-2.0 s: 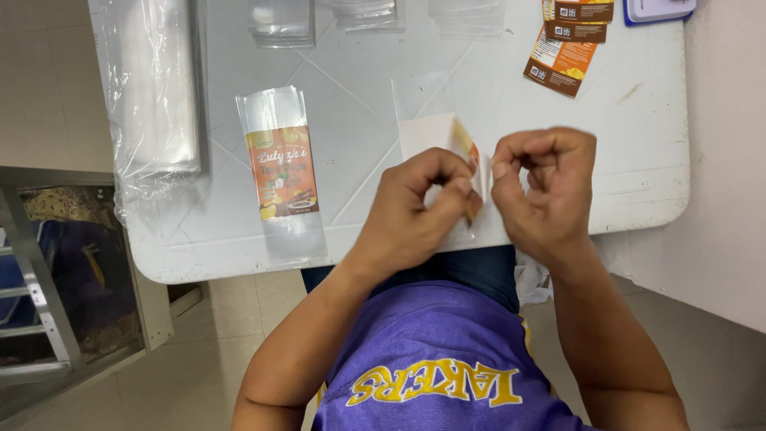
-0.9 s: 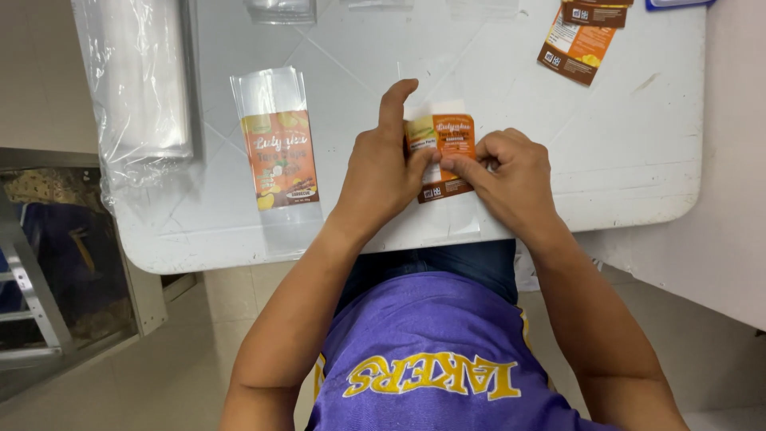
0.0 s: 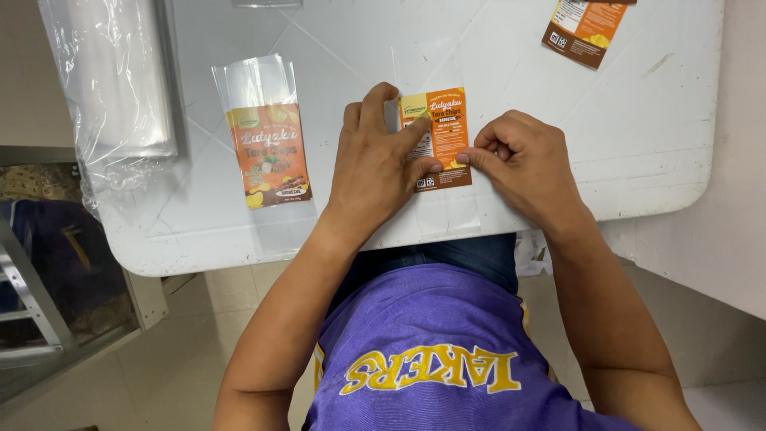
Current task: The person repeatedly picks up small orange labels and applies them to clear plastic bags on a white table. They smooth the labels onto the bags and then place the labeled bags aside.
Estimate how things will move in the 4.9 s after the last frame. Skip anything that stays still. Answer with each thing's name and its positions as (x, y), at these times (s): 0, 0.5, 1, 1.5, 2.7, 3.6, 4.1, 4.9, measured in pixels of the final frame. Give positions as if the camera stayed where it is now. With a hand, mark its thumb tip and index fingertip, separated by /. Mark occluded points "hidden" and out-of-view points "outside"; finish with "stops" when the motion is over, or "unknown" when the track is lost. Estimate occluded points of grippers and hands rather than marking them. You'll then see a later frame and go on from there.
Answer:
orange nutrition label: (436, 139) (436, 139) (437, 139) (437, 139) (435, 140) (449, 129) (438, 141) (464, 119)
clear bag with front label: (436, 141) (436, 141) (436, 141) (436, 141) (436, 141) (454, 158) (441, 158) (460, 127)
white backing paper: hidden hidden hidden hidden hidden (428, 138) (398, 273) (332, 207)
left hand: (448, 160)/(427, 115) (448, 160)/(430, 111) (448, 159)/(430, 109) (448, 159)/(429, 111) (443, 160)/(426, 110) (425, 132)/(385, 64) (373, 281)/(364, 234) (319, 209)/(309, 192)
right hand: (458, 150)/(477, 149) (461, 147)/(479, 149) (462, 150)/(479, 150) (463, 149)/(478, 149) (440, 112)/(432, 106) (449, 111)/(437, 99) (409, 182)/(442, 107) (546, 155)/(531, 150)

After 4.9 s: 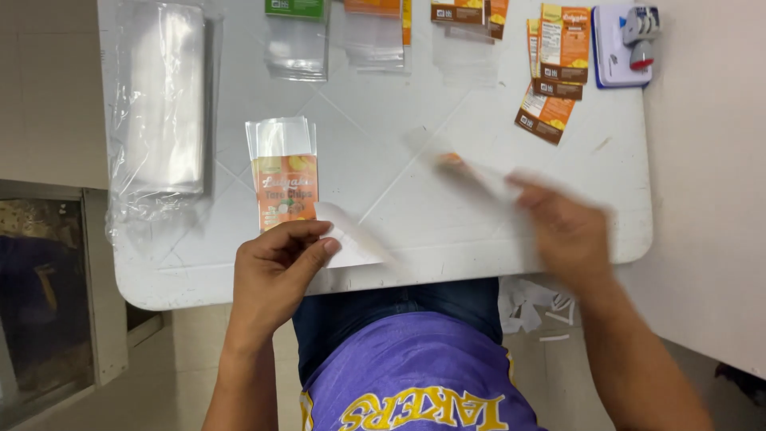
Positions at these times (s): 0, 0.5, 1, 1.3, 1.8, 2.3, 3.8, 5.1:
orange nutrition label: (461, 175) outside (473, 15) hidden hidden hidden hidden hidden
clear bag with front label: (464, 178) outside (483, 79) stops
white backing paper: (349, 242) (408, 242) (540, 337) hidden hidden hidden hidden hidden
orange nutrition label: (565, 43) (565, 43) (570, 46) (576, 58) (563, 59) (555, 58) (491, 172) (463, 238)
clear bag with front label: (285, 192) (285, 192) (285, 192) (285, 192) (296, 202) (290, 209) (440, 197) (450, 196)
left hand: (338, 242)/(329, 228) (390, 243)/(394, 231) (528, 359)/(545, 321) (454, 295)/(459, 270) (315, 296)/(313, 245) (275, 280)/(280, 256) (458, 241)/(439, 203) (478, 227)/(455, 233)
right hand: (528, 206)/(516, 202) (441, 62)/(472, 8) (572, 78)/(575, 59) (569, 92)/(572, 76) (547, 71)/(590, 65) (581, 53)/(597, 58) (499, 211)/(509, 179) (488, 230)/(510, 209)

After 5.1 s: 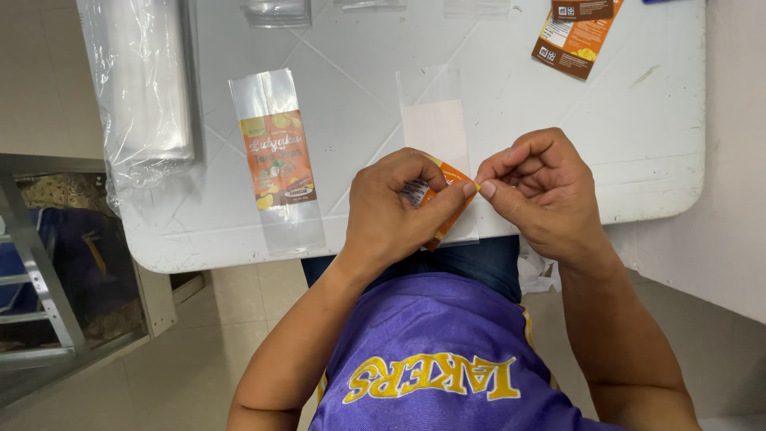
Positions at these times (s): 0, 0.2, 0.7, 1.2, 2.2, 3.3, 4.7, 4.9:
orange nutrition label: (440, 199) (440, 197) (439, 182) (440, 177) (445, 164) (458, 132) (449, 163) (445, 161)
left hand: (467, 185)/(442, 193) (466, 184)/(441, 193) (464, 177)/(437, 188) (464, 172)/(436, 190) (475, 166)/(449, 165) (469, 167)/(473, 174) (442, 154)/(410, 111) (427, 136)/(417, 130)
right hand: (485, 187)/(510, 162) (485, 189)/(509, 166) (478, 180)/(504, 165) (479, 178)/(504, 161) (488, 177)/(524, 153) (481, 166)/(509, 165) (460, 169)/(463, 174) (457, 164)/(464, 169)

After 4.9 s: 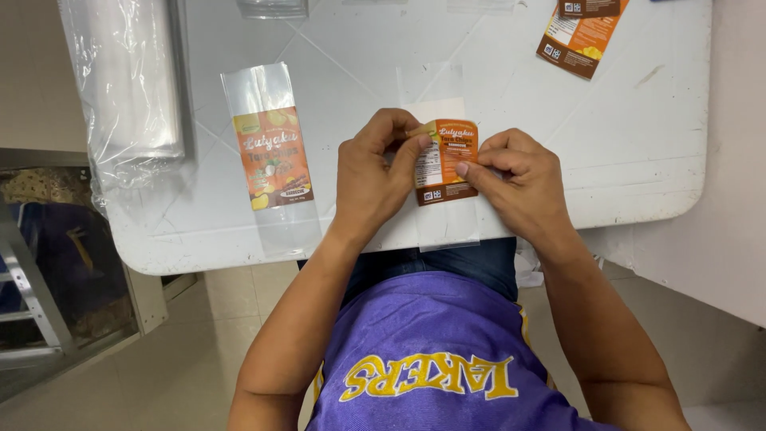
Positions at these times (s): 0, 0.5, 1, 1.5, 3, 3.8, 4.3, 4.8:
orange nutrition label: (446, 162) (438, 149) (436, 146) (436, 145) (436, 146) (438, 149) (447, 139) (450, 138)
left hand: (428, 136)/(418, 130) (438, 147)/(411, 118) (435, 163)/(426, 142) (440, 174)/(428, 130) (438, 176)/(426, 131) (431, 179)/(425, 133) (426, 146)/(382, 97) (439, 153)/(406, 96)
right hand: (459, 165)/(465, 170) (454, 158)/(472, 158) (462, 160)/(477, 160) (464, 157)/(477, 159) (466, 160)/(478, 160) (468, 94)/(470, 87) (451, 119)/(440, 111) (451, 116)/(441, 108)

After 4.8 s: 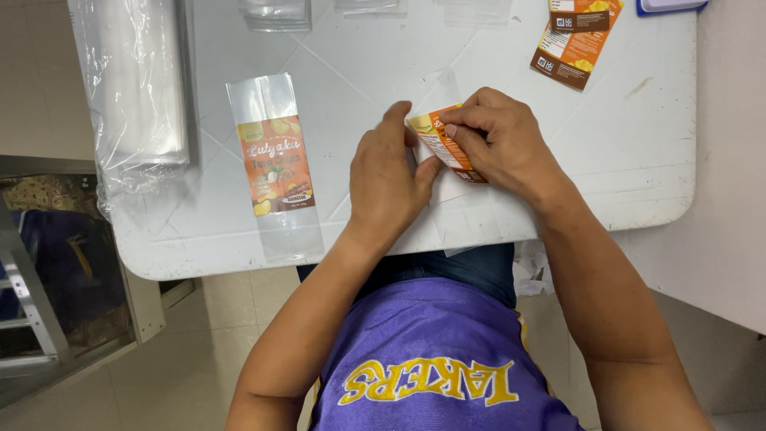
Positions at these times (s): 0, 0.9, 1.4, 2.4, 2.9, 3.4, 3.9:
clear bag with front label: (452, 160) (444, 157) (439, 151) (439, 154) (447, 157) (450, 152) (439, 150)
white backing paper: (429, 163) (416, 203) (421, 210) (459, 278) (502, 290) (548, 287) hidden
left hand: (438, 161)/(406, 106) (439, 243)/(419, 210) (427, 253)/(421, 248) (421, 298)/(421, 302) (469, 307)/(461, 309) (536, 335)/(546, 293) (399, 242)/(405, 230)
right hand: (449, 125)/(440, 118) (431, 150)/(438, 114) (437, 140)/(437, 112) (418, 192)/(440, 113) (475, 159)/(460, 127) (474, 153)/(467, 138) (426, 194)/(434, 165)

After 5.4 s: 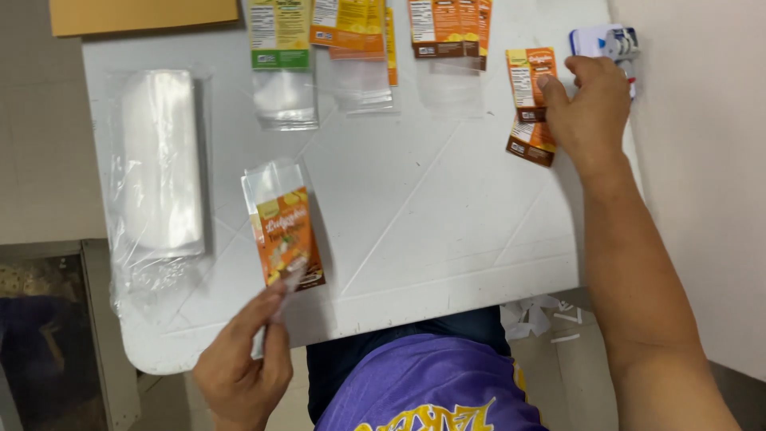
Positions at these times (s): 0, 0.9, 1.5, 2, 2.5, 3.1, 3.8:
orange nutrition label: (533, 83) (527, 153) (488, 198) (549, 181) (516, 200) (486, 216) (446, 257)
clear bag with front label: (285, 251) (434, 214) (434, 222) (411, 199) (446, 229) (436, 230) (446, 234)
left hand: (269, 311)/(274, 300) (476, 304)/(460, 282) (478, 313)/(462, 283) (385, 272)/(369, 249) (447, 286)/(440, 260) (464, 289)/(438, 254) (477, 253)/(457, 252)
right hand: (546, 79)/(568, 61) (537, 161)/(549, 148) (493, 204)/(501, 188) (552, 191)/(574, 182) (520, 208)/(535, 196) (494, 224)/(502, 206) (472, 263)/(476, 238)

